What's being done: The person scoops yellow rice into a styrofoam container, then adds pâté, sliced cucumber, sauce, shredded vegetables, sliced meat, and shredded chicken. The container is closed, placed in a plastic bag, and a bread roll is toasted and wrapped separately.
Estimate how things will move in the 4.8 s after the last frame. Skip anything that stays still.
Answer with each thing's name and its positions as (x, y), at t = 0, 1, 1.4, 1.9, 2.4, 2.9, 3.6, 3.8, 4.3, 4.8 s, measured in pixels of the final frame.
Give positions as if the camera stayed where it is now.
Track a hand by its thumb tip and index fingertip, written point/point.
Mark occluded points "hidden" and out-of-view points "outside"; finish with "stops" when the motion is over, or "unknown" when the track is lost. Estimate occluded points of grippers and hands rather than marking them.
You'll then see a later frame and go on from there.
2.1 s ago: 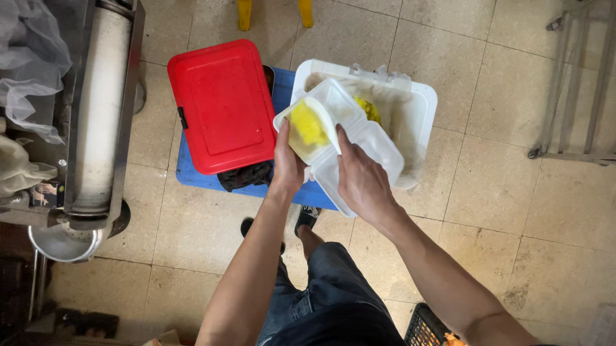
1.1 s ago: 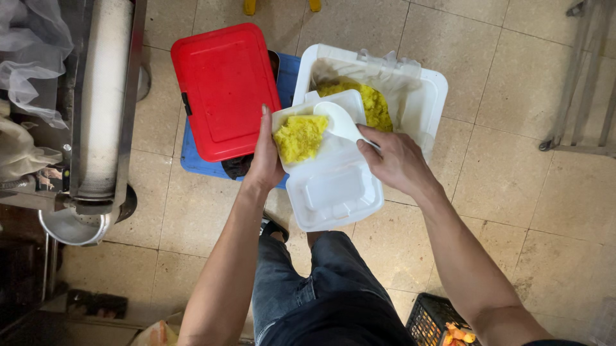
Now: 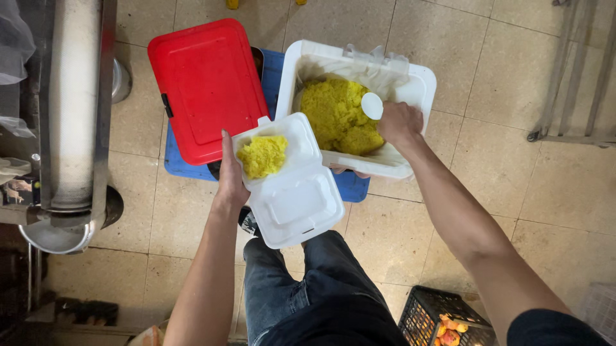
white styrofoam clamshell container: (287, 179) (287, 177) (281, 180) (277, 182) (283, 178) (269, 171) (316, 161) (302, 149) (274, 172) (290, 174)
white plastic rice paddle: (375, 109) (358, 100) (328, 118) (330, 133) (312, 130) (330, 130) (345, 113) (381, 100) (354, 130) (369, 137)
left hand: (223, 133)/(257, 133) (224, 132)/(259, 133) (218, 134)/(254, 134) (214, 139)/(251, 138) (221, 138)/(254, 135) (199, 135)/(237, 129) (247, 112)/(287, 110) (224, 116)/(265, 108) (199, 141)/(238, 130) (221, 133)/(261, 129)
right hand: (383, 119)/(383, 114) (365, 112)/(358, 103) (343, 126)/(333, 117) (345, 139)/(342, 141) (318, 137)/(314, 136) (341, 135)/(333, 131) (360, 126)/(355, 113) (391, 118)/(388, 102) (371, 135)/(367, 132) (378, 152)/(384, 146)

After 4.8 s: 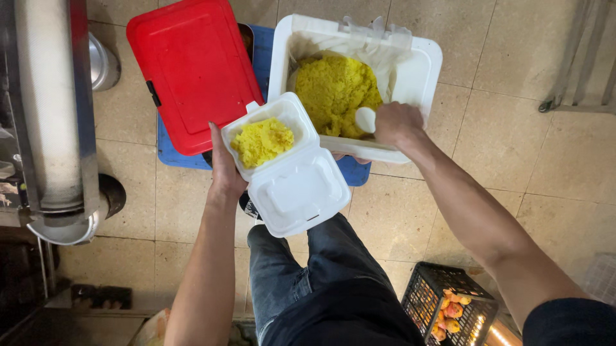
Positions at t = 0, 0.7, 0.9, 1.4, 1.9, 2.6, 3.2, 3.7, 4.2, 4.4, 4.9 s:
white styrofoam clamshell container: (285, 163) (285, 160) (284, 159) (281, 160) (330, 138) (327, 164) (286, 172) (295, 174) (301, 173) (299, 172) (326, 132)
white plastic rice paddle: (369, 120) (344, 125) (341, 126) (336, 114) (360, 82) (326, 107) (372, 113) (353, 130) (353, 133) (353, 125) (350, 85)
left hand: (209, 123)/(253, 117) (210, 125)/(252, 117) (210, 123)/(250, 116) (203, 126)/(246, 118) (233, 103)/(285, 89) (231, 133)/(278, 112) (198, 142)/(246, 127) (221, 140)/(265, 133) (226, 141)/(267, 134) (222, 140)/(263, 133) (231, 110)/(275, 91)
right hand: (378, 136)/(384, 129) (352, 131)/(349, 126) (346, 134)/(343, 128) (345, 122)/(341, 127) (378, 108)/(376, 83) (359, 154)/(343, 113) (386, 124)/(382, 112) (363, 153)/(371, 142) (367, 133)/(362, 131) (370, 127)/(365, 125) (360, 115)/(360, 77)

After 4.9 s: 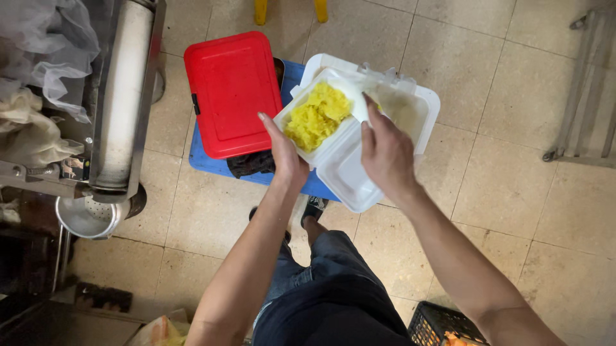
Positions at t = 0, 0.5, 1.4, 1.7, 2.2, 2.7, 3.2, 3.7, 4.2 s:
white styrofoam clamshell container: (337, 142) (340, 153) (187, 227) (164, 238) (166, 227) (261, 218) (320, 236) (237, 258) outside
white plastic rice paddle: (360, 108) (323, 134) (358, 119) (358, 119) hidden hidden hidden hidden hidden
red plastic cooler lid: (234, 94) (234, 94) (237, 95) (236, 95) (283, 38) (387, 117) (371, 113) (364, 127) hidden
left hand: (262, 115)/(298, 106) (260, 123)/(304, 114) (89, 227)/(139, 200) (62, 235)/(117, 210) (66, 211)/(121, 186) (172, 178)/(231, 168) (241, 189)/(290, 184) (127, 276)/(180, 229) outside
right hand: (364, 124)/(366, 94) (359, 158)/(327, 124) (253, 138)/(249, 147) (247, 126)/(251, 126) (308, 86)/(322, 77) (463, 141)/(453, 129) (418, 119)/(430, 116) (352, 122)/(362, 110) outside

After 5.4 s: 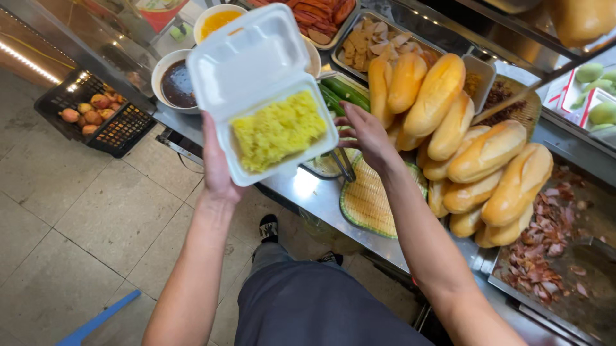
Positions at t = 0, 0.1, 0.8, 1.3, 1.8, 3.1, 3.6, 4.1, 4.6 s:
white styrofoam clamshell container: (262, 98) (217, 89) (180, 54) (182, 50) (186, 53) (211, 41) (208, 52) (183, 63) (183, 60)
long metal spoon: hidden (318, 81) (291, 74) (290, 81) (289, 80) (275, 60) (304, 48) (289, 83) (305, 72)
left hand: (205, 114)/(245, 93) (163, 109)/(201, 83) (132, 64)/(169, 51) (136, 59)/(174, 46) (140, 62)/(174, 47) (170, 65)/(203, 52) (162, 75)/(195, 60) (140, 83)/(169, 66) (143, 79)/(172, 63)
right hand: (352, 109)/(344, 110) (334, 82)/(322, 98) (296, 86)/(295, 78) (296, 93)/(293, 84) (295, 88)/(293, 83) (296, 72)/(292, 65) (328, 61)/(323, 55) (294, 101)/(289, 89) (317, 75)/(311, 73)

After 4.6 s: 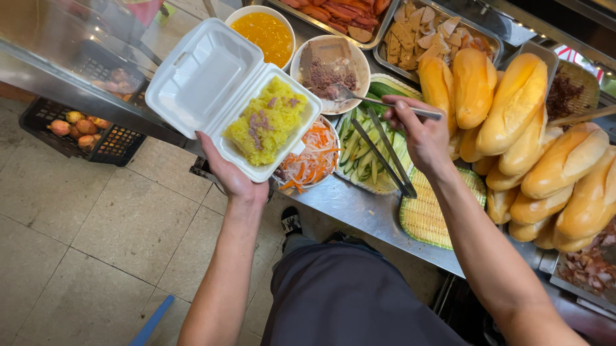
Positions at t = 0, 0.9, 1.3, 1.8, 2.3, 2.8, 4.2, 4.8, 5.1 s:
white styrofoam clamshell container: (236, 100) (291, 91) (288, 93) (267, 108) (387, 128) (554, 257) (528, 258) stops
long metal spoon: (385, 104) (421, 90) (355, 135) (407, 85) (386, 83) (369, 82) stops
red-handled scissors: hidden (491, 264) (491, 264) (491, 264) (491, 264) hidden (535, 287) (469, 263) (460, 260)
left hand: (198, 134)/(220, 102) (239, 114)/(272, 83) (237, 119)/(267, 91) (220, 129)/(252, 100) (318, 126)/(354, 112) (505, 228)/(522, 233) (363, 176)/(355, 175) (355, 183)/(350, 178) (350, 185)/(345, 178)
right hand: (395, 103)/(383, 98) (439, 93)/(427, 87) (368, 163)/(360, 152) (428, 88)/(411, 86) (419, 152)/(421, 146) (504, 281)/(513, 275) (508, 305)/(522, 282) (459, 288)/(467, 260) (452, 287)/(458, 258)

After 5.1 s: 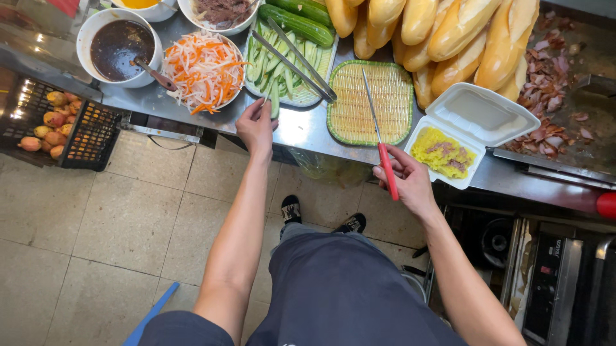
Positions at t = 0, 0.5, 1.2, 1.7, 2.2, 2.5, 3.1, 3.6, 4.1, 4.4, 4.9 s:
white styrofoam clamshell container: (460, 134) (460, 134) (460, 134) (460, 134) (460, 134) (454, 133) (441, 128) (402, 90) (506, 112) (516, 119) (478, 118)
red-handled scissors: (381, 144) (387, 145) (466, 197) (511, 206) (509, 202) (544, 178) (533, 167) (489, 173) (584, 179) stops
bunch of cucumber strips: (272, 98) (267, 87) (428, 130) (451, 140) (450, 148) (450, 148) (439, 156) (404, 122) (508, 144) (523, 148) (485, 148)
red squeeze bottle: (606, 205) (606, 205) (606, 205) (606, 205) (606, 205) (606, 205) (606, 205) (606, 205) (606, 205) (606, 205) outside
left hand: (267, 104)/(265, 101) (258, 95)/(252, 91) (410, 130)/(407, 126) (446, 135)/(442, 133) (441, 139)/(439, 124) (423, 138)/(407, 144) (399, 130)/(414, 129) (358, 99)/(383, 94) (462, 112)/(488, 114) (478, 120)/(499, 122) (446, 122)/(466, 121)
right hand: (375, 171)/(381, 145) (373, 172)/(378, 147) (451, 213)/(422, 205) (479, 214)/(448, 208) (466, 213)/(446, 206) (489, 181)/(504, 178) (480, 177)/(484, 167) (455, 191)/(471, 167) (532, 166)/(543, 158) outside outside

